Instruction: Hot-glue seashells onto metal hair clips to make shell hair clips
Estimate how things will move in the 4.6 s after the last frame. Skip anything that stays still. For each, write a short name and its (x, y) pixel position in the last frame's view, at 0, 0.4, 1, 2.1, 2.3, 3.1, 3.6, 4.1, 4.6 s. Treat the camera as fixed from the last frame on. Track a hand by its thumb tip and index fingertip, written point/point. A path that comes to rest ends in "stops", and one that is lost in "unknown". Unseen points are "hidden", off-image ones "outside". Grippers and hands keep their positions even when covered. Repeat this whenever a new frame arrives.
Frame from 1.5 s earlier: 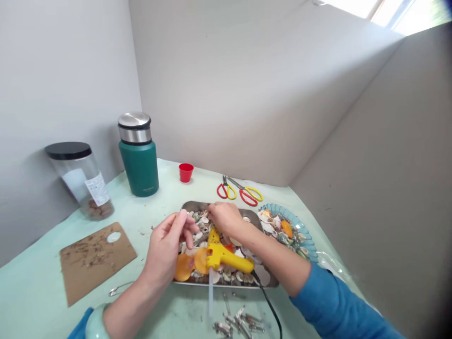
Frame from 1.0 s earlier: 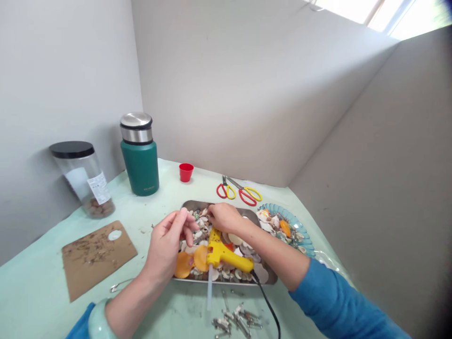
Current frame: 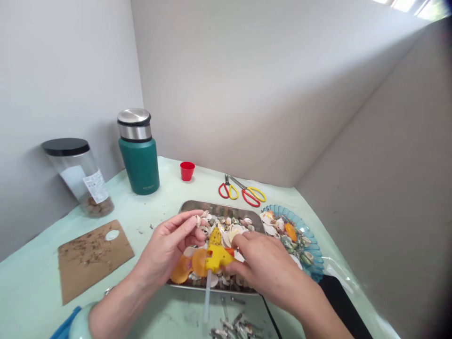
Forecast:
yellow hot glue gun: (217, 254) (223, 248) (267, 196) (305, 196) (305, 197) (263, 203) (252, 203) (260, 203) (271, 201)
metal hair clip: hidden hidden hidden hidden hidden (221, 238) (196, 224) (193, 221) (199, 230)
left hand: (197, 219)/(203, 213) (191, 212)/(193, 209) (217, 269)/(224, 277) (236, 322)/outside (246, 312)/(251, 330) (223, 237)/(217, 243) (197, 223)/(192, 223) (192, 219)/(189, 217) (199, 233)/(196, 229)
right hand: (232, 264)/(240, 259) (241, 263)/(230, 241) (264, 214)/(255, 208) (290, 212)/(282, 210) (289, 214)/(283, 213) (253, 224)/(250, 220) (237, 217)/(236, 215) (246, 215)/(244, 212) (257, 216)/(254, 216)

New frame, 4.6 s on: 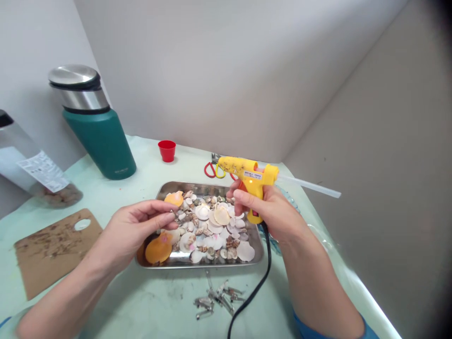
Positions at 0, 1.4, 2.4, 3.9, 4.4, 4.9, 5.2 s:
yellow hot glue gun: (251, 174) (220, 193) (213, 209) (209, 212) stops
metal hair clip: (176, 212) (169, 208) (161, 198) stops
left hand: (174, 215)/(173, 211) (172, 209)/(171, 209) (154, 200)/(158, 196) stops
right hand: (235, 193)/(233, 193) (200, 211)/(199, 204) (197, 228)/(200, 245) (194, 231)/(196, 247) (194, 230)/(198, 248) (195, 227)/(197, 246) (192, 227)/(196, 246)

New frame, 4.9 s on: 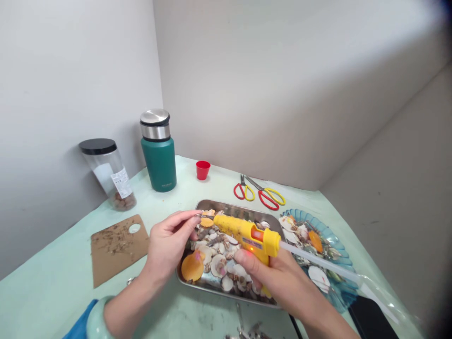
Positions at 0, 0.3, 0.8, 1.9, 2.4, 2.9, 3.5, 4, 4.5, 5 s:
yellow hot glue gun: (250, 236) (250, 237) (248, 240) hidden hidden hidden (266, 247) stops
metal hair clip: (204, 216) (204, 216) (203, 217) (207, 220) (206, 221) (209, 227) (213, 234) (213, 236) stops
small speckled seashell: hidden hidden hidden hidden hidden (228, 231) (221, 237) stops
left hand: (198, 217)/(201, 214) (198, 218)/(199, 214) (199, 218)/(201, 215) (205, 223)/(204, 219) (205, 224)/(206, 221) (208, 227)/(208, 226) (215, 235)/(212, 233) (216, 235)/(213, 234) (216, 239)/(215, 239) (215, 240)/(216, 241)
right hand: (238, 251)/(237, 272) (236, 251)/(237, 272) (237, 254)/(230, 259) (241, 244)/(241, 248) (228, 241)/(226, 243) (232, 238)/(225, 233) (224, 244)/(217, 244) (226, 247)/(227, 260) stops

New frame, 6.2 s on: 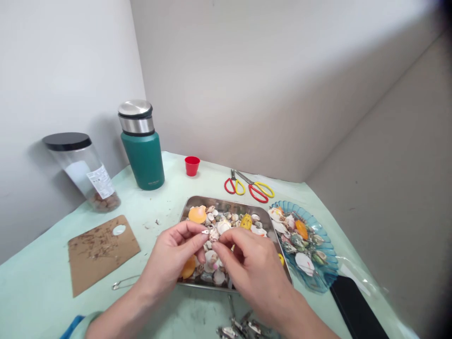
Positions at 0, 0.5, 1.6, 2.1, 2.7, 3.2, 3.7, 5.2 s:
left hand: (209, 234)/(207, 236) (203, 229)/(199, 229) (204, 227)/(198, 228) (204, 234)/(205, 234) (202, 241)/(211, 240) (199, 244)/(209, 243) (200, 246)/(211, 245) (203, 239)/(207, 237)
right hand: (219, 247)/(222, 255) (231, 242)/(229, 247) (228, 257)/(225, 261) (210, 253)/(217, 241) (215, 249)/(219, 241) (214, 251)/(219, 245) (216, 251)/(220, 246) (215, 250)/(223, 256)

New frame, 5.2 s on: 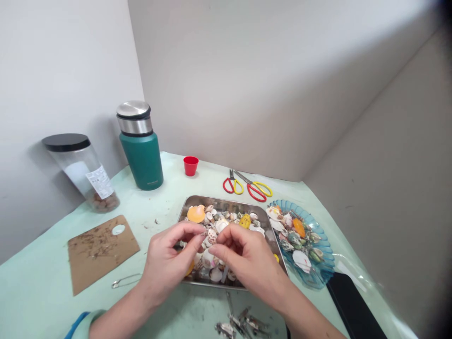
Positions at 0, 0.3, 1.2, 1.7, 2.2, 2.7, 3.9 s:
metal hair clip: (205, 234) (208, 233) (207, 233) (199, 226) (198, 226) (198, 227) (214, 232)
left hand: (201, 237)/(204, 235) (203, 238)/(206, 234) (201, 236)/(207, 237) (198, 230)/(198, 229) (198, 228)/(195, 229) (197, 228)/(196, 227) (213, 240)/(212, 238)
right hand: (213, 247)/(220, 253) (217, 242)/(223, 251) (218, 241)/(224, 251) (218, 257)/(216, 261) (213, 267)/(213, 268) (220, 251)/(219, 255) (221, 240)/(223, 239)

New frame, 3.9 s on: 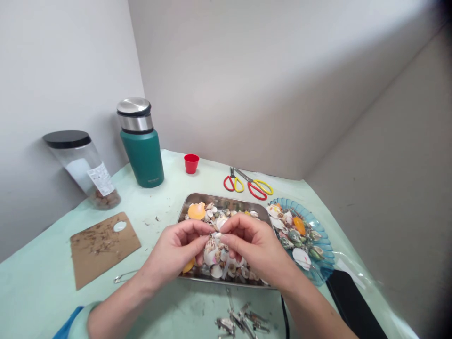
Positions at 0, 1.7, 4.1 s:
yellow hot glue gun: hidden (281, 212) (244, 244)
metal hair clip: (214, 229) (191, 231) (197, 225)
left hand: (213, 236)/(213, 234) (194, 229)/(188, 226) (197, 226)/(191, 227)
right hand: (222, 237)/(223, 235) (275, 233)/(267, 220) (237, 266)/(254, 299)

